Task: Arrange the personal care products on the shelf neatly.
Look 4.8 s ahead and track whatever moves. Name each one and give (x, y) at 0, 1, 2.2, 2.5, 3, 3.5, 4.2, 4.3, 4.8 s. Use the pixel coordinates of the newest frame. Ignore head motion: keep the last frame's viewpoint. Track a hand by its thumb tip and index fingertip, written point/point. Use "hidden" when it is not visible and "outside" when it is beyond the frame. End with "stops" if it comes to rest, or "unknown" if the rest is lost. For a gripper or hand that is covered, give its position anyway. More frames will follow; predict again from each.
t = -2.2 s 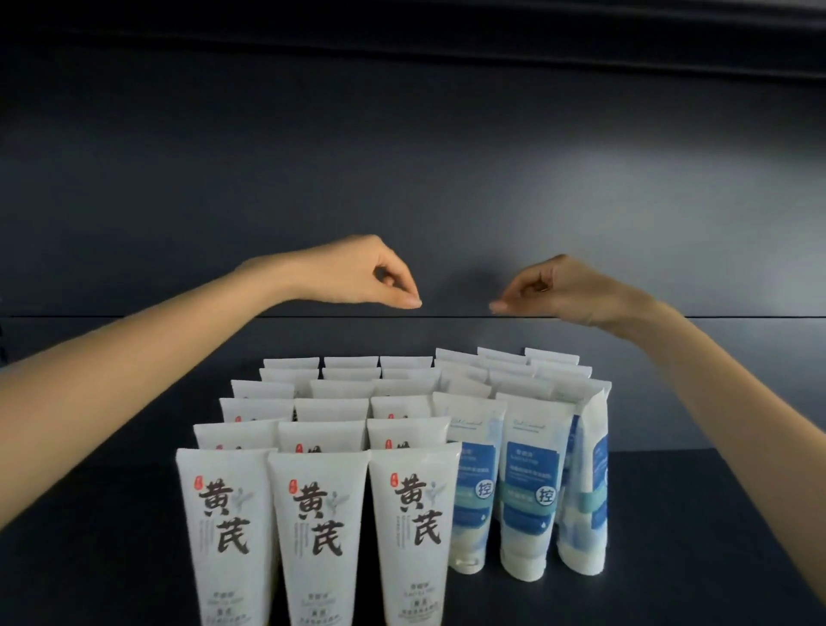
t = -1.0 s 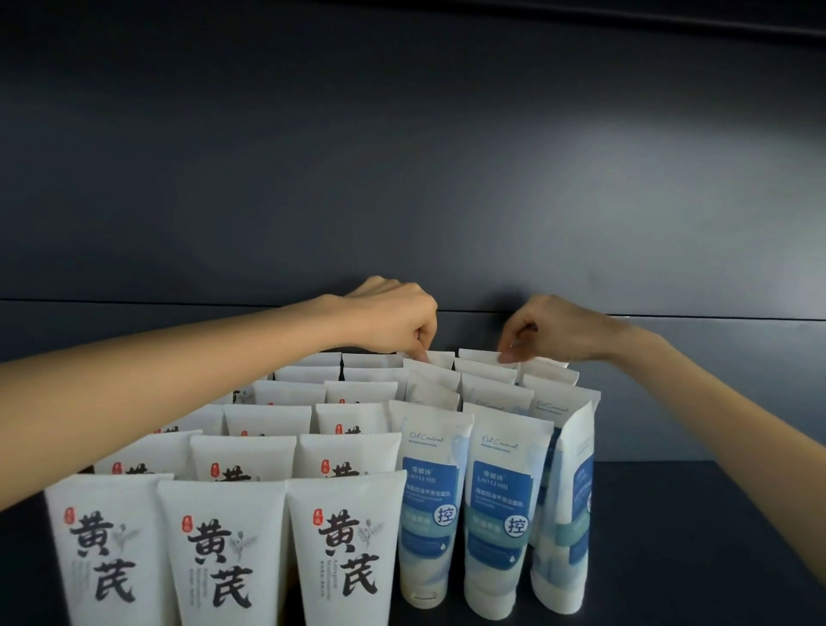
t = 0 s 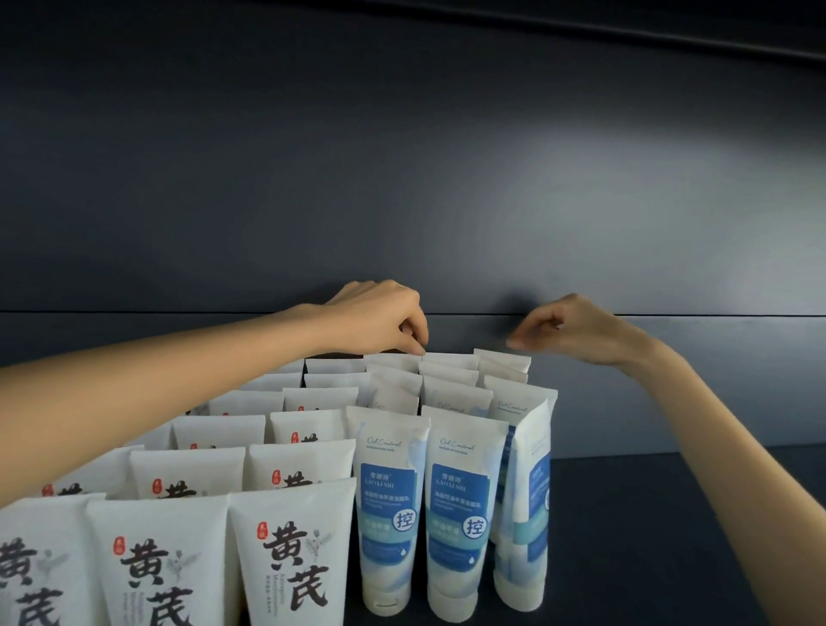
blue and white cleanser tube: (449, 373) (449, 373) (451, 373) (451, 372) (457, 374) (459, 374) (467, 374) stops
blue and white cleanser tube: (503, 373) (503, 373) hidden hidden hidden (513, 371) (511, 370) (513, 370) (526, 372)
left hand: (426, 345)/(425, 343) (431, 351)/(420, 352) (394, 374)/(380, 375) (394, 369)/(383, 371) (394, 370)/(385, 373) (427, 376)/(411, 377) (458, 373)/(449, 375) stops
right hand: (502, 345)/(508, 346) (523, 364)/(520, 363) (451, 370)/(457, 374) (455, 370)/(463, 374) (458, 371)/(463, 375) (514, 364)/(520, 364) (513, 379)/(530, 385) (518, 379)/(536, 380) (525, 374)/(539, 379)

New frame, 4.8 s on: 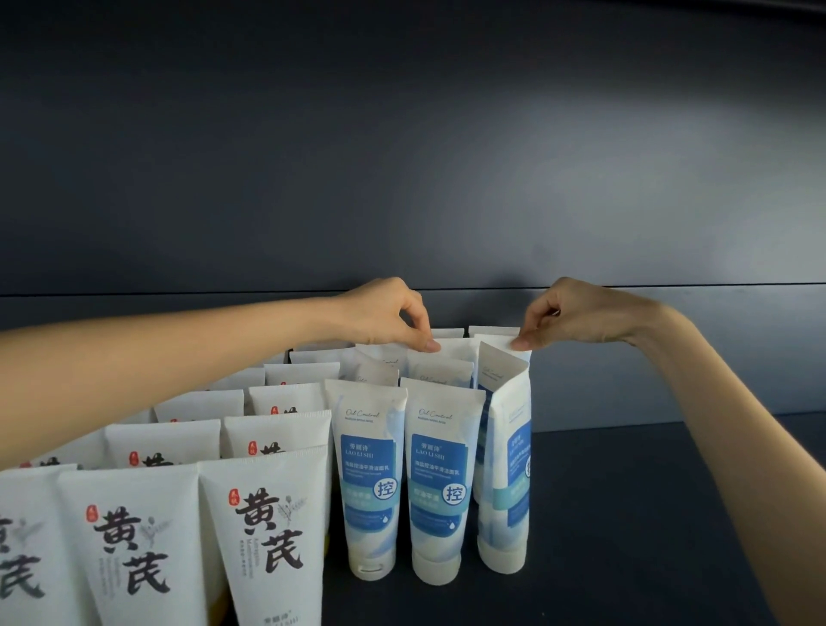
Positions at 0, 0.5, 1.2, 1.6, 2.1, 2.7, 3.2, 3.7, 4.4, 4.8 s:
blue and white cleanser tube: (440, 369) (440, 369) (440, 369) (440, 369) (440, 369) (440, 369) (447, 369) (450, 370) (455, 372) (459, 369)
blue and white cleanser tube: (499, 364) (499, 364) (499, 364) (499, 364) (499, 364) (499, 364) (499, 364) (501, 365) (516, 367) (531, 372)
blue and white cleanser tube: (505, 342) (517, 349) (531, 355) (532, 365) stops
left hand: (440, 348)/(428, 349) (440, 348)/(426, 350) (442, 348)/(430, 349) (413, 348)/(409, 348) (393, 350)/(375, 352) (375, 371)/(367, 365) (382, 365)/(372, 362) (402, 365)/(393, 364) (446, 368)/(435, 373) (453, 364)/(439, 367)
right hand: (509, 347)/(523, 351) (516, 344)/(530, 350) (514, 352)/(522, 354) (461, 335)/(463, 339) (442, 326)/(454, 336) (441, 370)/(467, 378) (448, 372)/(477, 378) (498, 358)/(500, 352) (521, 363)/(551, 371) (535, 363)/(551, 369)

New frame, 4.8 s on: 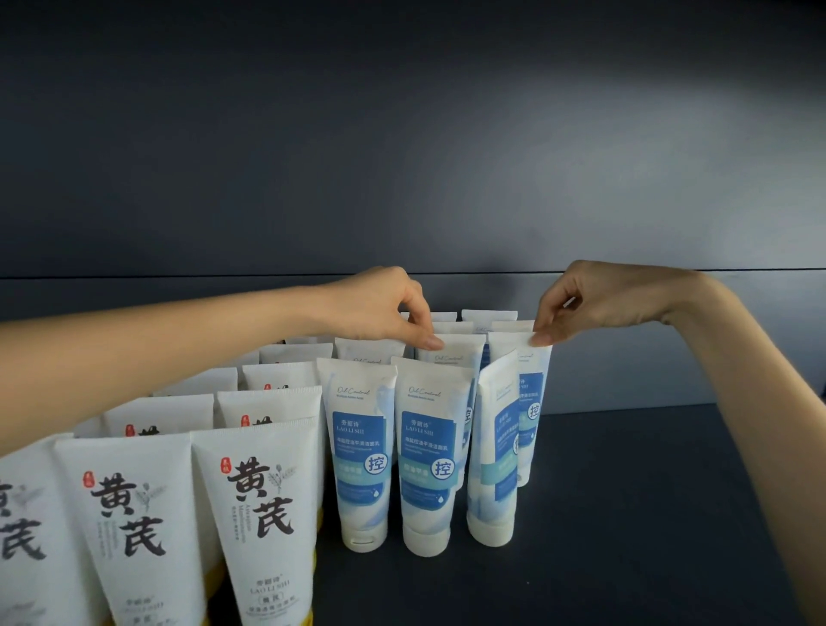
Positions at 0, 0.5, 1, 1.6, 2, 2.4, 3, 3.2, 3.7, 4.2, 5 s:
blue and white cleanser tube: (360, 456) (360, 456) (360, 456) (360, 456) (366, 458) (366, 455) (361, 457) (362, 456) (367, 456) (377, 444) (379, 444)
blue and white cleanser tube: (429, 458) (429, 458) (429, 458) (429, 458) (429, 458) (429, 458) (429, 458) (429, 458) (438, 455) (461, 442) (460, 442)
blue and white cleanser tube: (494, 450) (494, 450) (494, 450) (494, 450) (494, 450) (504, 449) (532, 438) stops
left hand: (447, 344)/(433, 347) (436, 341)/(425, 344) (395, 340)/(393, 344) (375, 357)/(381, 360) (375, 379)/(371, 375) (379, 375)/(370, 377) (369, 380)/(363, 379) (369, 376)/(361, 378) (370, 374)/(353, 374) (384, 364)/(366, 368) (382, 328)/(378, 328)
right hand: (528, 343)/(544, 349) (517, 321)/(516, 322) (505, 324)/(512, 329) (466, 283)/(466, 305) (494, 345)/(480, 346) (513, 368)/(528, 368) (537, 363)/(561, 363) (517, 331)/(534, 341) (431, 366)/(450, 371) (455, 356)/(475, 364) (470, 319)/(474, 326)

